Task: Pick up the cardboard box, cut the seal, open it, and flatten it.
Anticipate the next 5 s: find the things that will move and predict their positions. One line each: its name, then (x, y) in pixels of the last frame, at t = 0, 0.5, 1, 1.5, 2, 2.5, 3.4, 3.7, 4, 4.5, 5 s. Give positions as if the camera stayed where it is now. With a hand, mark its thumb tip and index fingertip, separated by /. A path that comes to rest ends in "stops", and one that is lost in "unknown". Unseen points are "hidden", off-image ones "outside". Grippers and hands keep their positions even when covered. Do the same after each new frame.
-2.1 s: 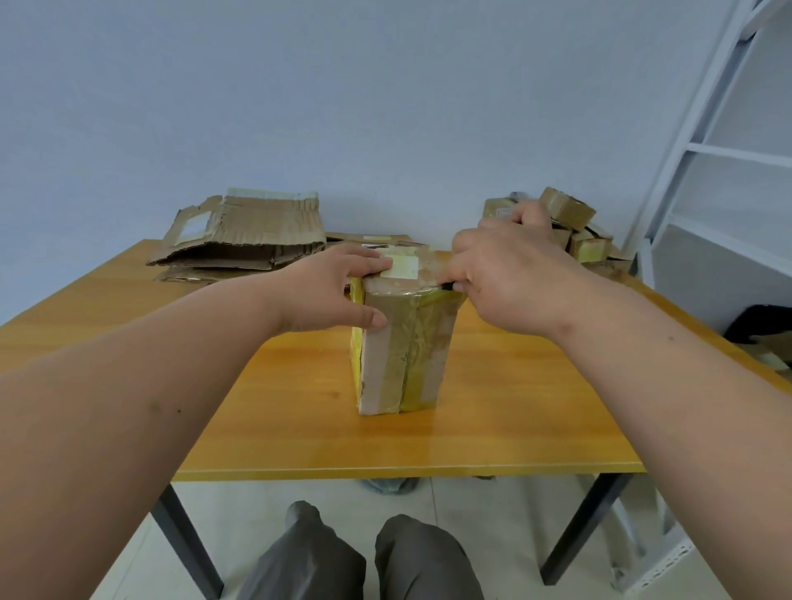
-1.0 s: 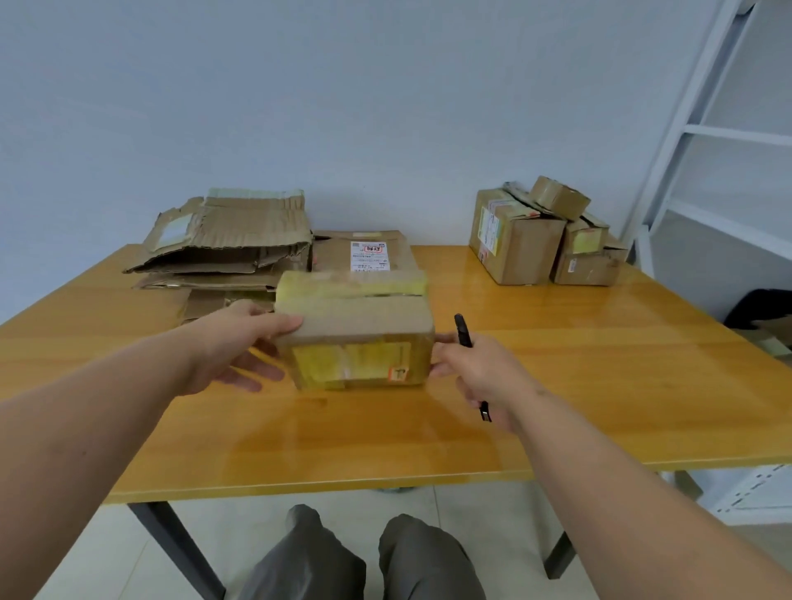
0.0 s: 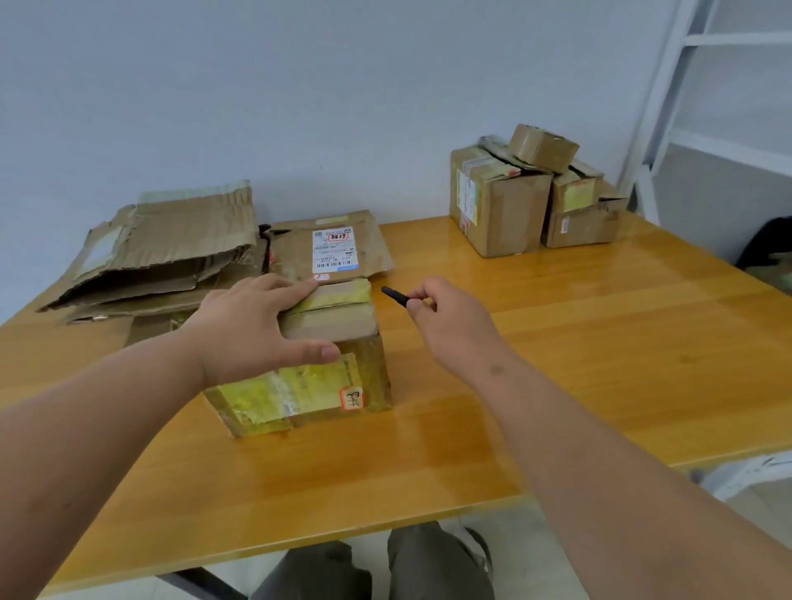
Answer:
black utility knife: (401, 298) (387, 294) (391, 301) (404, 319) (395, 301) (412, 308) (390, 299) (389, 301) (392, 309) (456, 302) (355, 293)
left hand: (336, 348)/(320, 274) (339, 346)/(320, 275) (337, 347)/(318, 276) (340, 347)/(321, 277) (339, 345)/(320, 278) (336, 345)/(320, 276) (337, 342)/(321, 275) (337, 344)/(321, 277) (337, 341)/(320, 276) (336, 330)/(309, 266) (274, 311)/(277, 297)
right hand: (413, 295)/(403, 303) (400, 287)/(396, 304) (403, 297)/(398, 309) (419, 314)/(414, 329) (406, 302)/(397, 305) (411, 313)/(410, 314) (403, 305)/(400, 317) (402, 310)/(397, 325) (407, 314)/(401, 332) (440, 295)/(427, 308) (325, 317)/(350, 313)

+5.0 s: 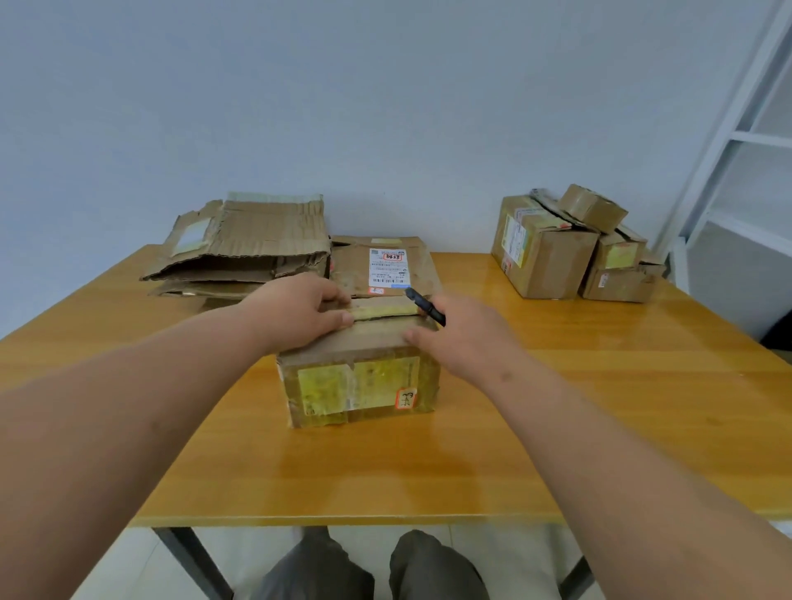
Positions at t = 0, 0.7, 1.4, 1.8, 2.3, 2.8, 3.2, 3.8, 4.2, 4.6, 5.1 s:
cardboard box with yellow tape: (359, 361) (360, 360) (375, 351) (384, 363) (389, 373) (387, 366) (396, 323) (376, 377) (335, 413) (337, 412) (328, 417)
black utility knife: (429, 309) (414, 293) (408, 248) (426, 278) (439, 272) (511, 325) (531, 309) (506, 369) (483, 382) (453, 393) (441, 429)
left hand: (355, 314)/(353, 302) (355, 327)/(342, 295) (315, 280)/(317, 287) (318, 293)/(318, 294) (360, 321)/(333, 320) (309, 323)/(311, 279) (294, 294)/(329, 281) (318, 350)/(335, 317) (362, 334)/(343, 303) (365, 344)/(339, 302) (381, 397)/(340, 322)
right hand: (402, 325)/(421, 326) (399, 308)/(421, 305) (401, 262)/(411, 256) (389, 306)/(432, 303) (413, 306)/(438, 307) (471, 320)/(479, 325) (490, 320)/(493, 311) (477, 366)/(469, 345) (447, 376)/(443, 374) (409, 377)/(411, 382) (400, 428)/(386, 399)

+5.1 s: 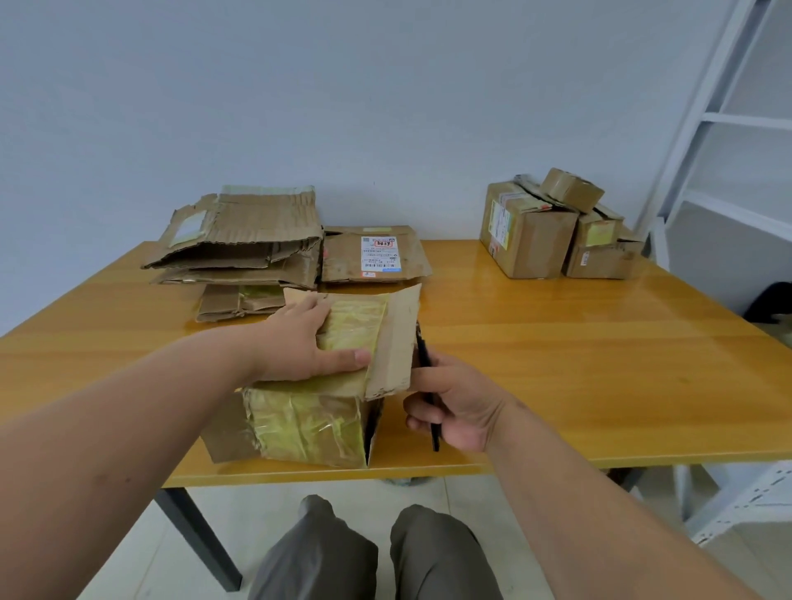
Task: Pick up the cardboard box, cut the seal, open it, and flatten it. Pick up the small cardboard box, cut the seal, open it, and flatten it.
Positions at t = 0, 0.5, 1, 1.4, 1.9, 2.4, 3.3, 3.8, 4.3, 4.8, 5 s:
cardboard box with yellow tape: (324, 381) (333, 383) (331, 386) (321, 375) (334, 386) (355, 395) (399, 361) (416, 305) (404, 222) (376, 251) (378, 249)
black utility knife: (428, 386) (471, 407) (461, 395) (428, 333) (463, 345) (461, 319) (527, 358) (541, 353) (450, 275) (426, 291) (460, 280)
left hand: (372, 359)/(333, 299) (379, 351)/(338, 304) (425, 395)/(364, 339) (336, 375)/(365, 345) (350, 376)/(373, 329) (416, 395)/(417, 365) (345, 366)/(299, 316) (343, 296)/(334, 287) (360, 190)/(350, 150) (364, 281)/(372, 263) (362, 267)/(367, 261)
right hand: (391, 386)/(378, 363) (427, 408)/(404, 387) (419, 393)/(397, 359) (386, 343)/(406, 321) (435, 342)/(433, 340) (441, 322)/(452, 342) (482, 359)/(487, 349) (499, 334)/(510, 336) (424, 263)/(431, 260) (403, 285)/(399, 290) (444, 279)/(443, 281)

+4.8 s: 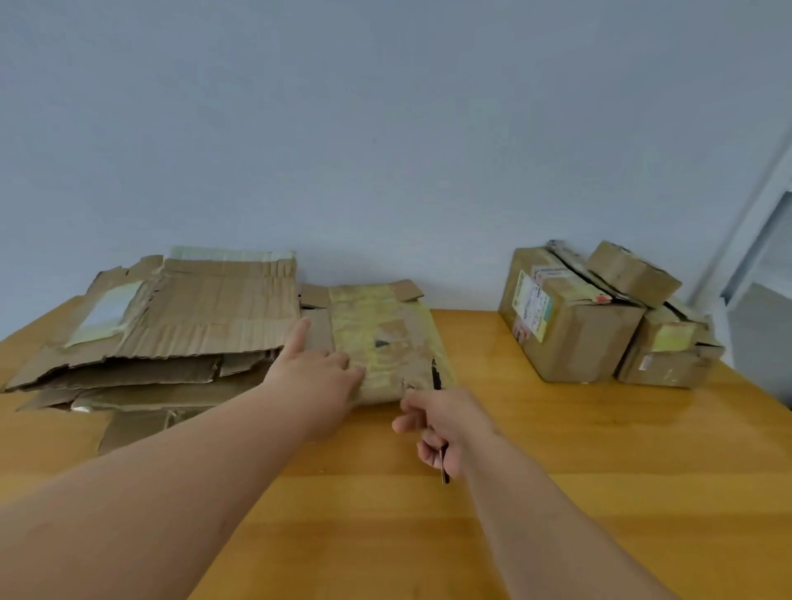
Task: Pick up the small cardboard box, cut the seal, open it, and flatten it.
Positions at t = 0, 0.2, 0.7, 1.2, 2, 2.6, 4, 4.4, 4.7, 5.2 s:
small cardboard box with white label: (634, 273) (634, 273) (638, 274) (626, 263) (374, 578) (364, 594) outside (366, 576) (363, 564) (360, 565)
black utility knife: (441, 418) (489, 402) (669, 302) (682, 278) (468, 574) (475, 585) outside (493, 585) (481, 590) (477, 588)
left hand: (353, 395)/(366, 361) (350, 378)/(358, 362) (530, 330)/(535, 278) (579, 324)/(581, 277) outside/(398, 508) outside/(406, 546) outside outside/(405, 522) (382, 589)/(398, 511) (380, 581)/(400, 509)
right hand: (408, 405)/(402, 413) (467, 398)/(465, 401) (650, 303)/(688, 285) (645, 275)/(673, 268) outside/(421, 549) (484, 596)/outside outside/(437, 575) (446, 596)/(447, 585) (506, 598)/(474, 591) outside/(468, 589)

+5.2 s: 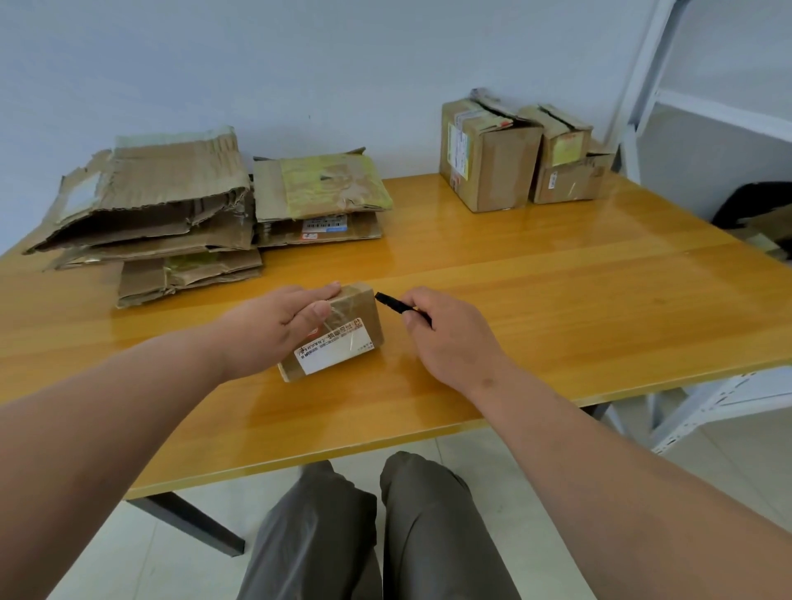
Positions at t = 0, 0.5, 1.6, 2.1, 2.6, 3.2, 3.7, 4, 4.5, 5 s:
small cardboard box with white label: (330, 332) (326, 331) (325, 335) (328, 326) (341, 341) (342, 349) (342, 349) (345, 349) (353, 344) (353, 344)
black utility knife: (398, 306) (395, 305) (399, 352) (419, 310) (396, 297) (317, 325) (310, 328) (313, 329) (374, 312) (467, 304)
left hand: (329, 301)/(344, 276) (327, 297)/(348, 281) (325, 300)/(343, 282) (320, 288)/(334, 283) (354, 354)/(334, 304) (332, 374)/(321, 320) (334, 367)/(321, 320) (333, 368)/(319, 326) stops
right hand: (409, 308)/(394, 310) (404, 307)/(385, 308) (417, 346)/(413, 369) (428, 311)/(416, 318) (404, 295)/(388, 298) (325, 302)/(319, 319) (321, 304)/(320, 325) (329, 306)/(325, 326) (389, 287)/(382, 308) (476, 279)/(469, 294)

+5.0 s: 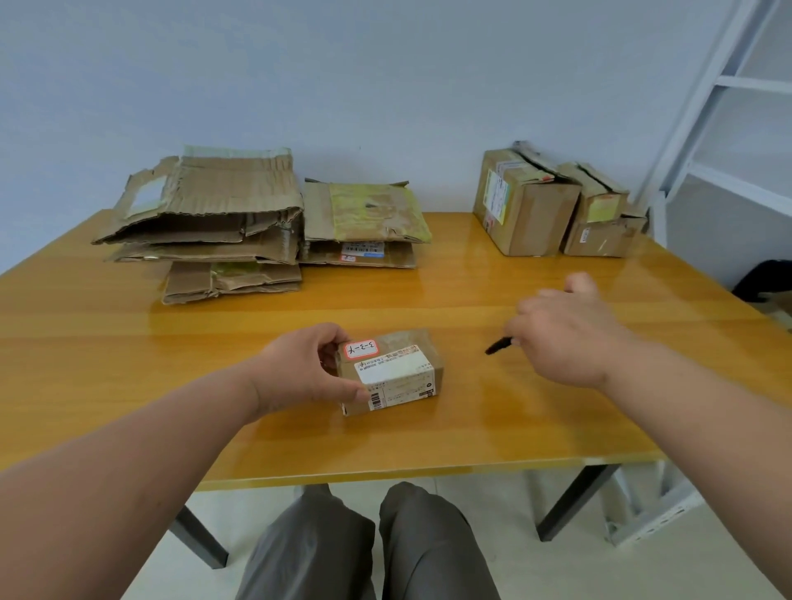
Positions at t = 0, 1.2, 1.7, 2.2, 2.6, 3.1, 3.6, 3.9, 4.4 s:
black utility knife: (500, 345) (460, 338) (459, 345) (462, 355) (463, 377) (459, 357) (462, 357) (445, 336) (419, 341)
left hand: (370, 393)/(362, 351) (409, 385)/(413, 326) (414, 382)/(406, 326) (413, 384)/(405, 324) (410, 388)/(401, 323) (407, 389)/(399, 321) (412, 387)/(399, 322) (391, 361)/(400, 329) (390, 358)/(400, 331)
right hand: (513, 323)/(503, 336) (475, 337)/(461, 334) (476, 343)/(462, 346) (478, 353)/(471, 362) (477, 374)/(467, 378) (476, 352)/(465, 358) (474, 354)/(468, 360) (420, 349)/(421, 319) (414, 346)/(415, 342)

